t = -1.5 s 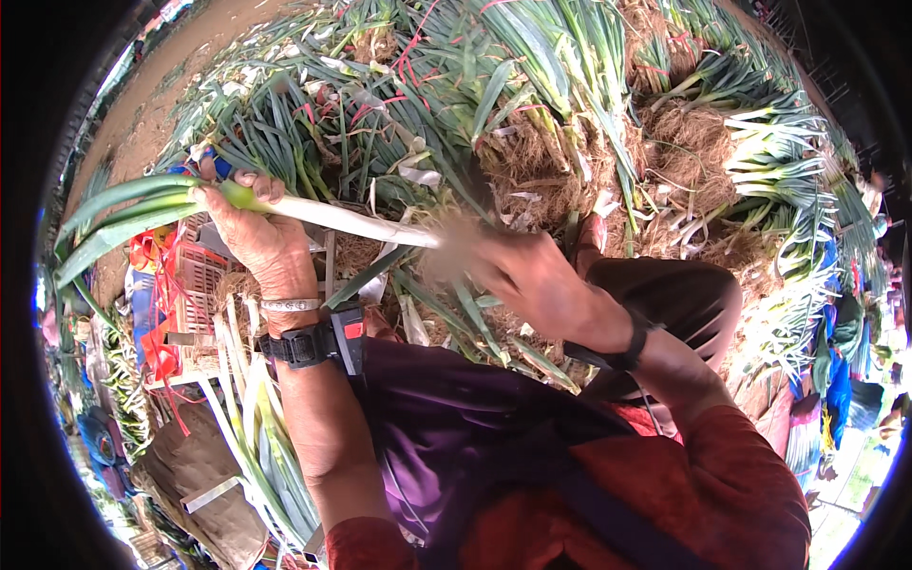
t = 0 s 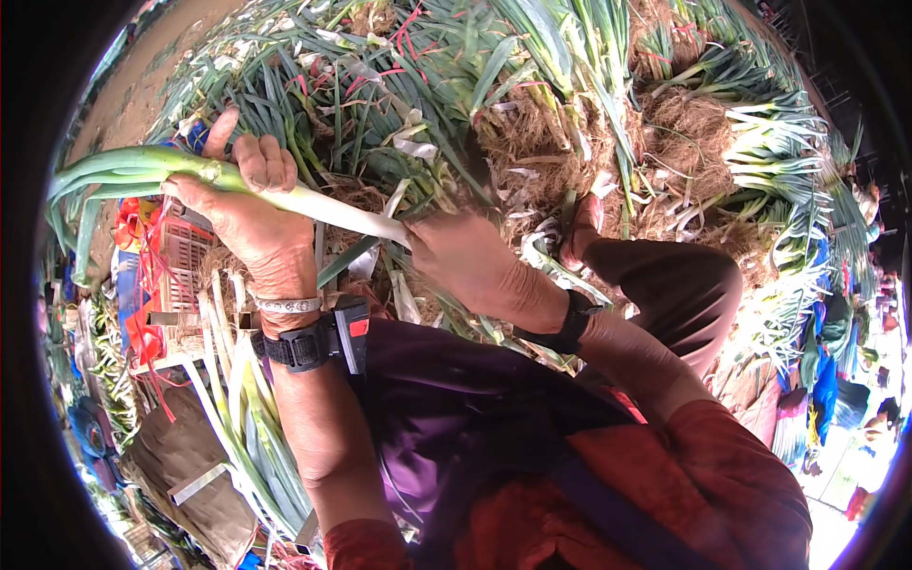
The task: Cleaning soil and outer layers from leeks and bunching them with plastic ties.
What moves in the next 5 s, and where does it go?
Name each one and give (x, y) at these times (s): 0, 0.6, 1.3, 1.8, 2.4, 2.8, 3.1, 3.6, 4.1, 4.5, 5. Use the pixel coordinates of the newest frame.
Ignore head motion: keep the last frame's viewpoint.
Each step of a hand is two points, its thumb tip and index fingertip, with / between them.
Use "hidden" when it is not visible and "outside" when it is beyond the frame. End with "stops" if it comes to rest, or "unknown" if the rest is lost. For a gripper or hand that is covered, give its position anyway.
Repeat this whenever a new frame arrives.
slender leek with curved white stem: (256, 184) (263, 189) (280, 192) (281, 194) (271, 195) (249, 213) (252, 203) (259, 201) (264, 197) (267, 193) (282, 173)
left hand: (166, 182)/(242, 109) (204, 141)/(240, 111) (209, 146)/(253, 121) (205, 149)/(248, 121) (178, 164)/(237, 108) (142, 205)/(198, 123) (147, 203)/(204, 130) (167, 193)/(224, 130) (174, 168)/(244, 94) (181, 157)/(261, 92) (209, 136)/(283, 90)
right hand: (416, 257)/(420, 239) (407, 260)/(410, 248) (420, 264)/(415, 257) (419, 285)/(417, 279) (415, 270)/(422, 278) (451, 272)/(442, 265) (429, 258)/(431, 218) (417, 278)/(433, 244) (402, 306)/(391, 277) (400, 299)/(399, 271) (395, 286)/(400, 251)

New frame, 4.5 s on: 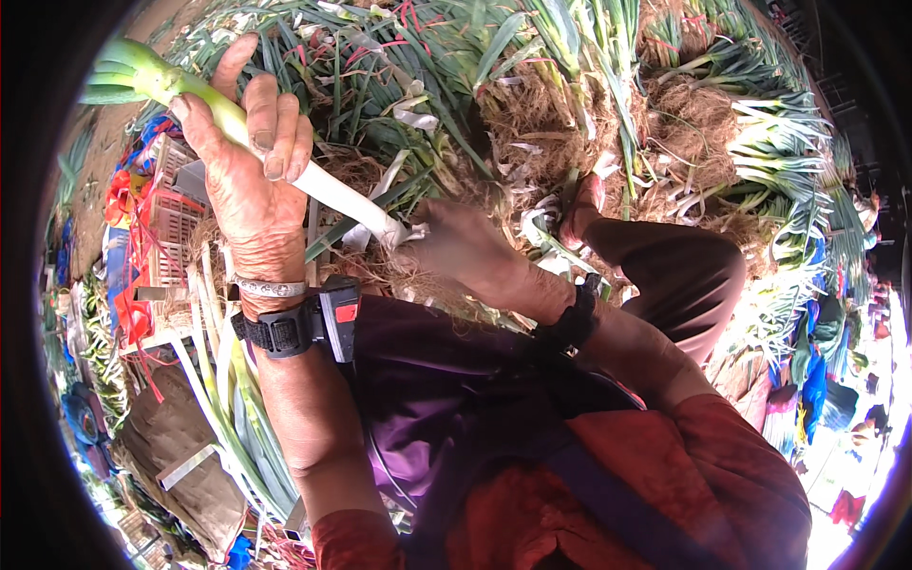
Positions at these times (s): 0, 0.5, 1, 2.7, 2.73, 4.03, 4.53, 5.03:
slender leek with curved white stem: (264, 142) (282, 122) (288, 140) (384, 123) (387, 128) hidden hidden hidden
thick leek with broad leaves: hidden hidden hidden hidden hidden (435, 159) (424, 161) (460, 116)
left hand: (174, 98)/(267, 34) (207, 76)/(290, 35) (234, 69)/(290, 55) (382, 73)/(386, 90) (387, 75)/(391, 92) (278, 177)/(289, 158) (332, 166)/(335, 165) (406, 135)/(419, 132)
right hand: (400, 265)/(401, 235) (396, 251)/(402, 214) (419, 298)/(411, 277) (469, 307)/(463, 304) (472, 307)/(469, 299) (441, 202)/(449, 198) (456, 196)/(470, 181) (502, 219)/(501, 226)

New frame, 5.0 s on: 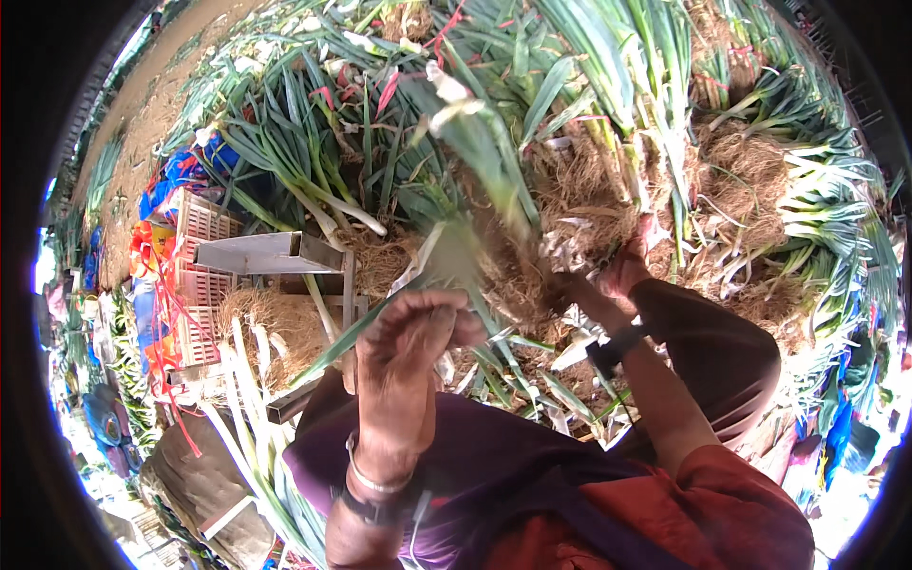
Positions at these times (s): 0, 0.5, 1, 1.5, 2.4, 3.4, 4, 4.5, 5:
thick leek with broad leaves: (502, 192) (490, 266) (604, 352) (490, 289) (386, 257) (431, 272) (354, 305) (385, 267) (435, 241)
left hand: (444, 313)/(459, 299) (470, 288)/(469, 265) (499, 256)/(517, 199) (393, 226)/(416, 182) (336, 250)/(328, 219) (375, 275)/(366, 216) (198, 297)/(257, 208) (258, 244)/(300, 180) (417, 292)/(442, 235)
right hand: (544, 308)/(543, 311) (522, 335)/(522, 334) (630, 453)/(636, 428) (499, 329)/(526, 278) (509, 343)/(501, 299) (470, 323)/(459, 299) (608, 370)/(611, 362) (498, 414)/(483, 375) (518, 381)/(507, 336)

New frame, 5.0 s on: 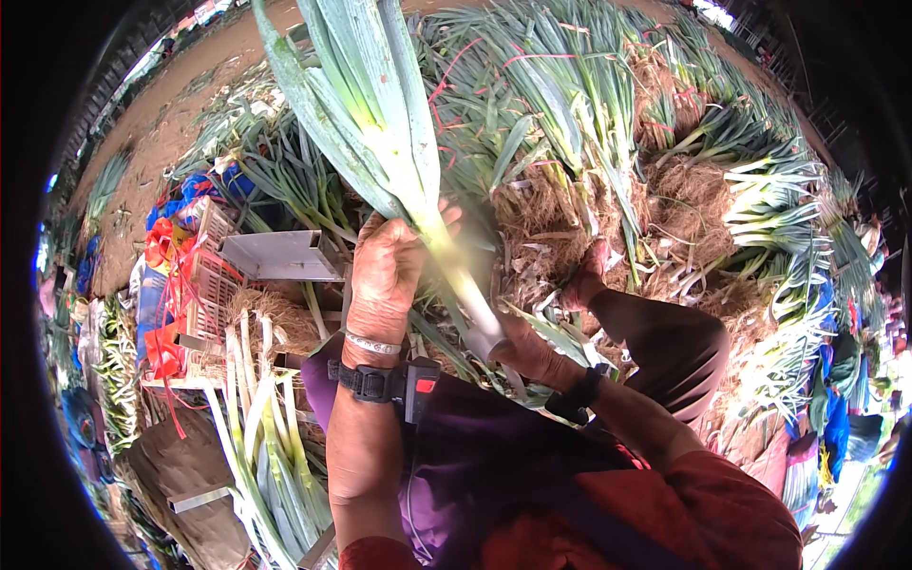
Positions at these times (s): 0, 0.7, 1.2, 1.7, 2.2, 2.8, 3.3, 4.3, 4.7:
thick leek with broad leaves: (425, 214) (410, 201) (375, 163) (411, 103) (352, 141) (390, 113) (363, 131) (321, 241) (304, 251)
left hand: (413, 229)/(430, 202) (497, 284)/(503, 274) (354, 195)/(402, 178) (432, 242)/(437, 230) (401, 225)/(433, 205) (426, 240)/(408, 238) (469, 315)/(461, 306) (329, 217)/(364, 208) (301, 217)/(337, 202)
right hand: (487, 349)/(476, 307) (508, 421)/(464, 385) (458, 377)/(446, 355) (479, 274)/(484, 249) (464, 313)/(451, 285) (450, 302)/(450, 271) (456, 300)/(452, 272) (446, 284)/(436, 287) (522, 363)/(522, 354)

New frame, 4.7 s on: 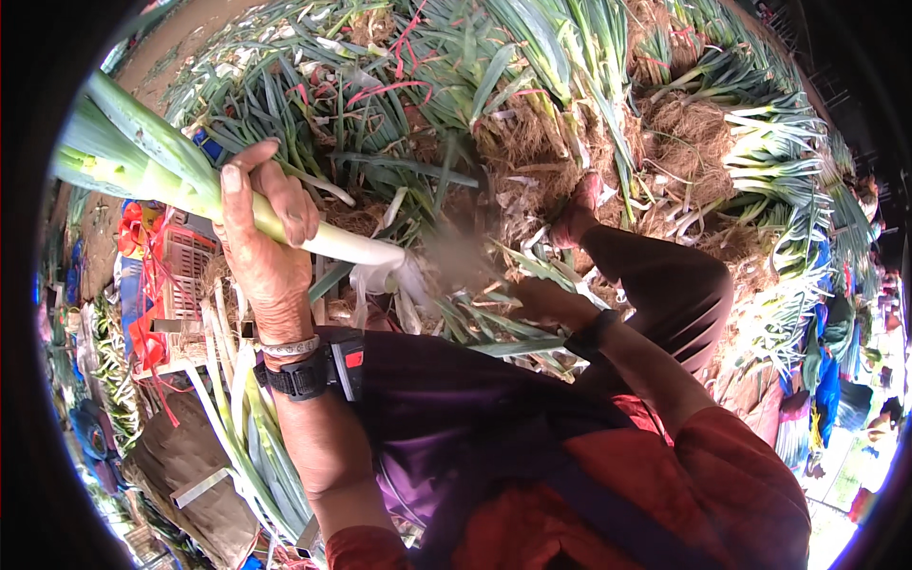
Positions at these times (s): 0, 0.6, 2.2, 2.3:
thick leek with broad leaves: (242, 209) (261, 190) (228, 194) (229, 193)
left hand: (233, 172)/(277, 147) (237, 141)/(267, 143) (219, 146)/(228, 154) (218, 145)/(226, 153)
right hand: (511, 307)/(510, 297) (458, 337)/(456, 328) (402, 288)/(397, 266) (399, 291)/(393, 265)

